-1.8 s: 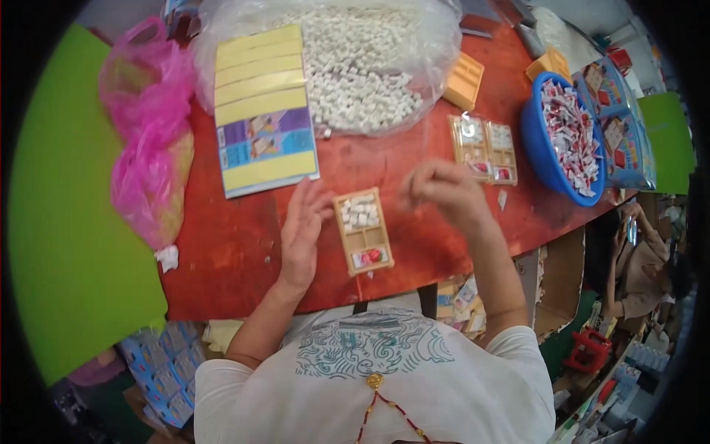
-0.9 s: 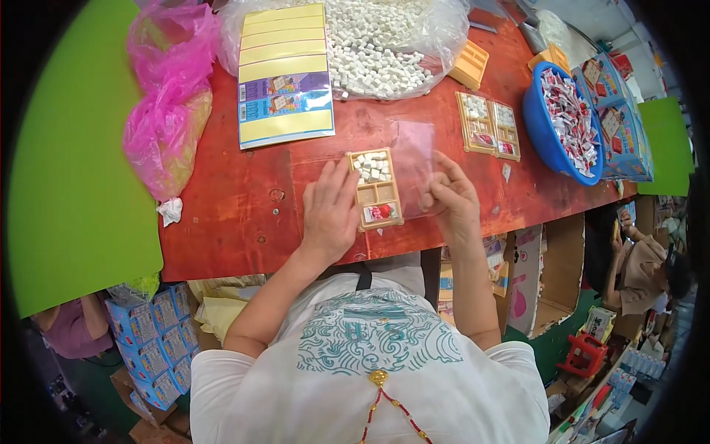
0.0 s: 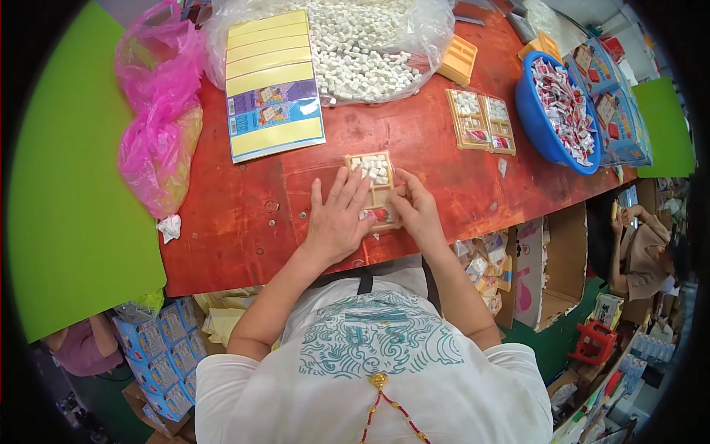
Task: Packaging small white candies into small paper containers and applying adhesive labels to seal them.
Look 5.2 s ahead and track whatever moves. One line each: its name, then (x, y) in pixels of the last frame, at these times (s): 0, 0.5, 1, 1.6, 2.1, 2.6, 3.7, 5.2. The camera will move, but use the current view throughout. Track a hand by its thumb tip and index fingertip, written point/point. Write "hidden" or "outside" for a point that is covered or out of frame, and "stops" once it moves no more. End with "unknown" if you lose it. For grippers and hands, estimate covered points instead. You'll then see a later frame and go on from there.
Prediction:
tan candy tray: (374, 192) (373, 190) (360, 182) (350, 189) stops
clear plastic lid: (379, 192) (375, 190) (360, 178) (348, 188) stops
yellow label sheet: (273, 85) (273, 85) (273, 85) (272, 83) (264, 84) (250, 96) (247, 111) (247, 111)
blue adhesive label: (274, 115) (274, 115) (274, 115) (272, 120) (267, 119) (273, 128) (381, 127) (352, 268)
left hand: (370, 217)/(364, 178) (377, 219)/(369, 179) (369, 222)/(359, 179) (244, 148)/(230, 138) (243, 143)/(248, 144) (246, 151)/(251, 150) (235, 184)/(204, 154) (346, 269)/(351, 263)
right hand: (392, 196)/(393, 173) (399, 201)/(399, 183) (375, 195)/(375, 169) (314, 126)/(309, 109) (288, 125)/(282, 115) (254, 147)/(252, 144) (408, 126)/(397, 122) (373, 261)/(367, 236)

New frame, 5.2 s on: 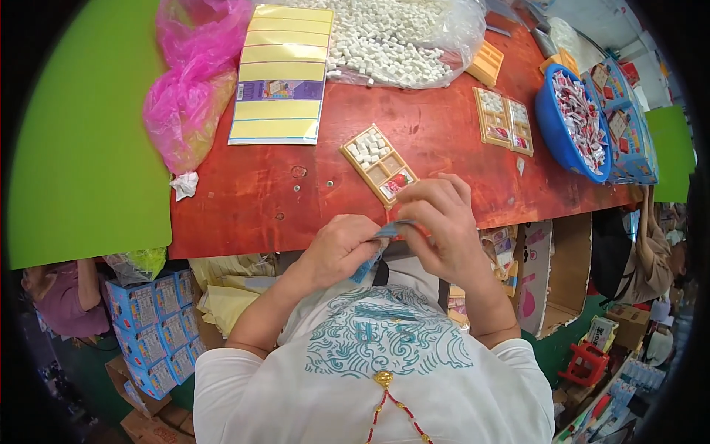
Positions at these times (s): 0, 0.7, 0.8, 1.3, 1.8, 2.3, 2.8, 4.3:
tan candy tray: (379, 165) (379, 165) (379, 165) (379, 165) (379, 165) (378, 167) (390, 187) (410, 214)
clear plastic lid: (379, 165) (379, 165) (379, 165) (379, 165) (379, 165) (375, 160) (386, 179) (408, 209)
blue adhesive label: (383, 235) (395, 184) (393, 181) (388, 171) (386, 174) (399, 155) (412, 179) (421, 225)
left hand: (374, 239)/(378, 234) (358, 197)/(364, 203) (358, 194)/(361, 200) (357, 186)/(352, 190) (353, 191)/(343, 187) (399, 215)/(396, 166) (403, 236)/(406, 188) (385, 212)/(388, 186)
right hand: (408, 227)/(407, 199) (430, 157)/(430, 159) (426, 153)/(427, 156) (415, 143)/(421, 145) (413, 144)/(421, 147) (412, 143)/(421, 145) (426, 168)/(430, 174) (436, 239)/(443, 218)

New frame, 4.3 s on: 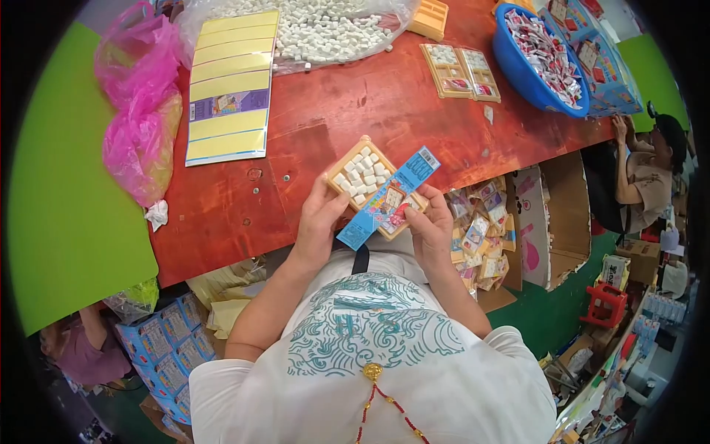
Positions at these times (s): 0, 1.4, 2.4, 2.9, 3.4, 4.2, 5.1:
tan candy tray: (376, 189) (360, 190) (350, 253) (337, 265) (334, 278) (334, 271) (350, 233)
blue adhesive label: (388, 198) (377, 197) (366, 237) (358, 256) (354, 268) (351, 268) (352, 229)
left hand: (345, 194)/(344, 166) (353, 204)/(360, 183) (359, 242)/(361, 238) (346, 260)/(342, 259) (344, 269)/(341, 270) (341, 263)/(338, 262) (334, 218)/(348, 217)
right hand: (408, 210)/(413, 185) (380, 201)/(377, 192) (373, 243)/(373, 237) (362, 265)/(364, 257) (356, 271)/(355, 248) (360, 248)/(361, 241) (365, 228)/(362, 175)

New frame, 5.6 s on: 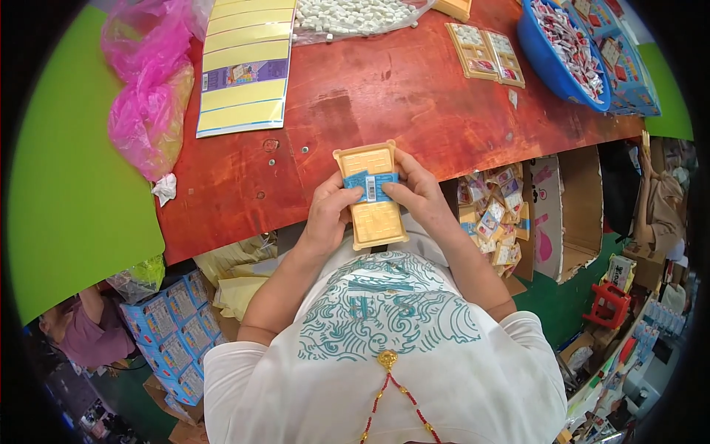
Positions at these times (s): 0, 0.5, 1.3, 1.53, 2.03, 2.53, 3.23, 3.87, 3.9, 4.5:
tan candy tray: (372, 195) (362, 176) (359, 163) (361, 169) (369, 173) (367, 172) (371, 172) (373, 172) (373, 172) (380, 170)
blue adhesive label: (371, 188) (362, 171) (359, 160) (361, 162) (365, 164) (364, 164) (364, 165) (367, 167) (367, 168) (378, 165)
left hand: (358, 186)/(368, 167) (354, 177)/(355, 158) (357, 169)/(357, 156) (360, 170)/(360, 155) (362, 174)/(366, 153) (364, 173)/(367, 156) (363, 174)/(368, 153) (352, 153)/(364, 143) (354, 153)/(366, 144) (371, 161)/(374, 147)
right hand: (384, 184)/(383, 150) (375, 188)/(380, 177) (377, 176)/(376, 170) (379, 172)/(380, 168) (387, 166)/(388, 165) (380, 175)/(382, 164) (396, 160)/(394, 163) (393, 162)/(393, 164) (394, 162)/(394, 164) (400, 166)/(400, 166)

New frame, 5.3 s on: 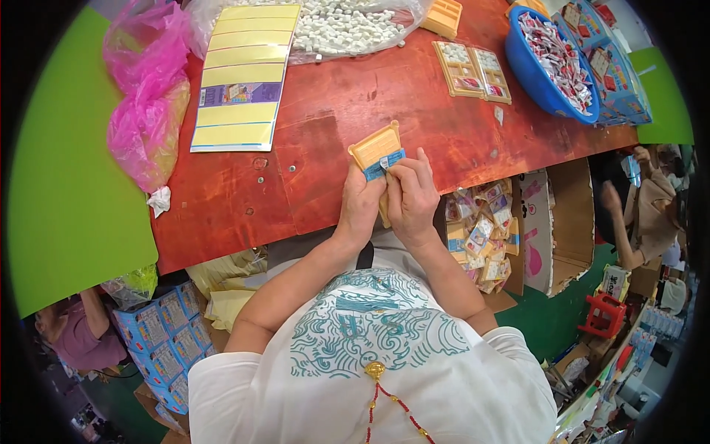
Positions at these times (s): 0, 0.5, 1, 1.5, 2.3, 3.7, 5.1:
tan candy tray: (382, 169) (382, 167) (376, 176) (383, 191) (391, 191) stops
blue adhesive label: (384, 165) (387, 166) (387, 175) (385, 186) (390, 186) (384, 182) (383, 184)
left hand: (383, 176)/(382, 152) (376, 194)/(387, 150) (365, 173)/(385, 162) (373, 174)/(383, 161) (372, 186)/(384, 177) stops
right hand: (392, 174)/(392, 170) (381, 191)/(377, 177) (376, 206)/(368, 190) (393, 184)/(393, 169) (398, 186)/(392, 169) (399, 187)/(400, 186) (406, 184)/(406, 188)

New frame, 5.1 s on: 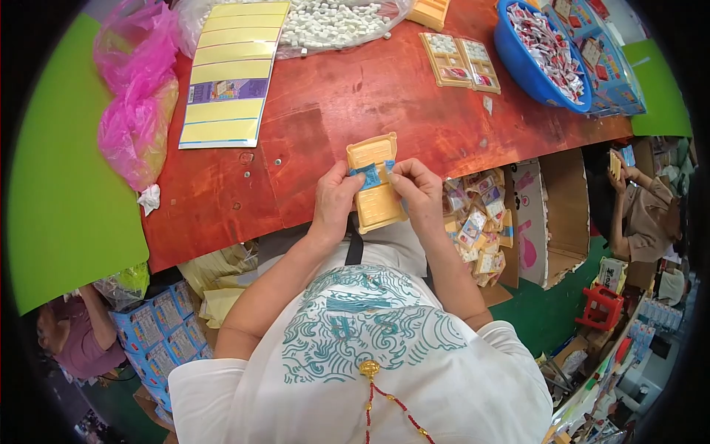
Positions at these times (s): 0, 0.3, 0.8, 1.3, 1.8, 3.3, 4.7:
tan candy tray: (376, 183) (373, 182) (373, 180) (365, 173) (364, 176) (380, 181) (365, 163)
blue adhesive label: (369, 175) (368, 173) (370, 169) (369, 165) (365, 166) (379, 173) (364, 152)
left hand: (361, 174)/(367, 172) (362, 174)/(367, 171) (365, 171)/(361, 174) (353, 163)/(363, 162) (358, 163)/(365, 151) (368, 173)/(370, 170) (356, 173)/(364, 150)
right hand: (392, 175)/(392, 179) (383, 177)/(385, 179) (380, 175)/(383, 176) (366, 181)/(367, 172) (372, 193)/(369, 172) (387, 148)/(381, 136) (396, 170)/(394, 147)

